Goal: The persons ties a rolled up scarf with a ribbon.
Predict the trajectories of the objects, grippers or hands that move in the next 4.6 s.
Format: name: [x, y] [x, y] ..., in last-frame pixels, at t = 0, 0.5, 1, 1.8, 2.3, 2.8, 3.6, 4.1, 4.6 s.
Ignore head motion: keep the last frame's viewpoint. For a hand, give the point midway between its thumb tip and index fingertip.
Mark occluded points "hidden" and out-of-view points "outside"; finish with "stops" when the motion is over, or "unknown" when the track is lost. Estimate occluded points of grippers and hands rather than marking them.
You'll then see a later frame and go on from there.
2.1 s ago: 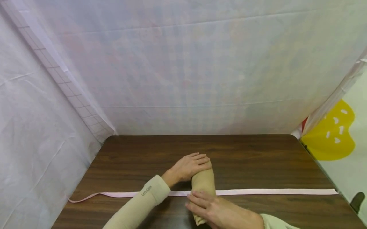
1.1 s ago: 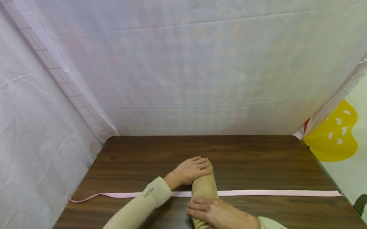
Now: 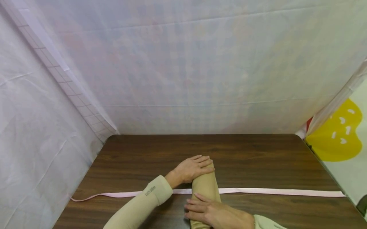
left hand: [211, 171] [212, 169] [212, 170] [211, 169] [205, 164] [195, 157] [188, 161] [186, 173] [183, 186]
right hand: [196, 220] [195, 224] [194, 225] [195, 225] [196, 216] [207, 191] [225, 171] [226, 178] [228, 182]

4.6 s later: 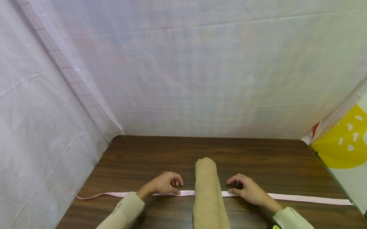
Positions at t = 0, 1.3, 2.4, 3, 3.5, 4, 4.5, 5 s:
pink ribbon: [190, 193] [191, 190] [191, 189] [191, 188] [190, 186] [191, 184] [192, 182] [194, 176]
left hand: [186, 188] [183, 184] [180, 181] [178, 178] [179, 175] [182, 172] [188, 168] [197, 167]
right hand: [232, 185] [234, 192] [232, 187] [236, 187] [237, 181] [236, 177] [237, 174] [233, 170]

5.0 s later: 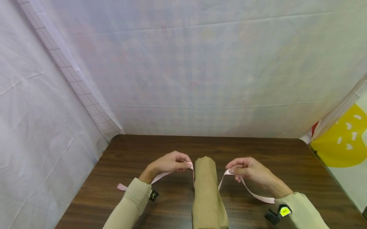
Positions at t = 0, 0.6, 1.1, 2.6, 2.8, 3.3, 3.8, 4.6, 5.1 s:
pink ribbon: [193, 175] [198, 173] [200, 177] [205, 171] stops
left hand: [196, 166] [203, 168] [209, 168] [211, 165] [211, 164] [211, 164] [211, 164] [210, 161] [210, 159]
right hand: [232, 169] [226, 163] [221, 161] [216, 159] [218, 160] [214, 168] [214, 167] [212, 162] [212, 161]

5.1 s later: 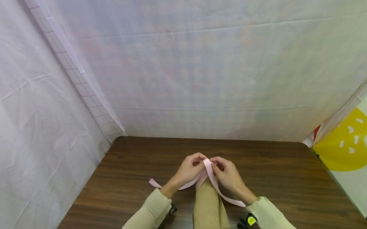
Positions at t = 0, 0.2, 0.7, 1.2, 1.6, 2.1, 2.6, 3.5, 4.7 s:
pink ribbon: [209, 172] [208, 172] [207, 172] [207, 173] [206, 177] [206, 181] stops
left hand: [212, 161] [212, 160] [211, 159] [207, 156] [201, 155] [191, 152] [179, 150] [159, 152] [144, 156]
right hand: [214, 163] [214, 162] [215, 159] [221, 155] [228, 151] [239, 150] [250, 148] [275, 153] [292, 159]

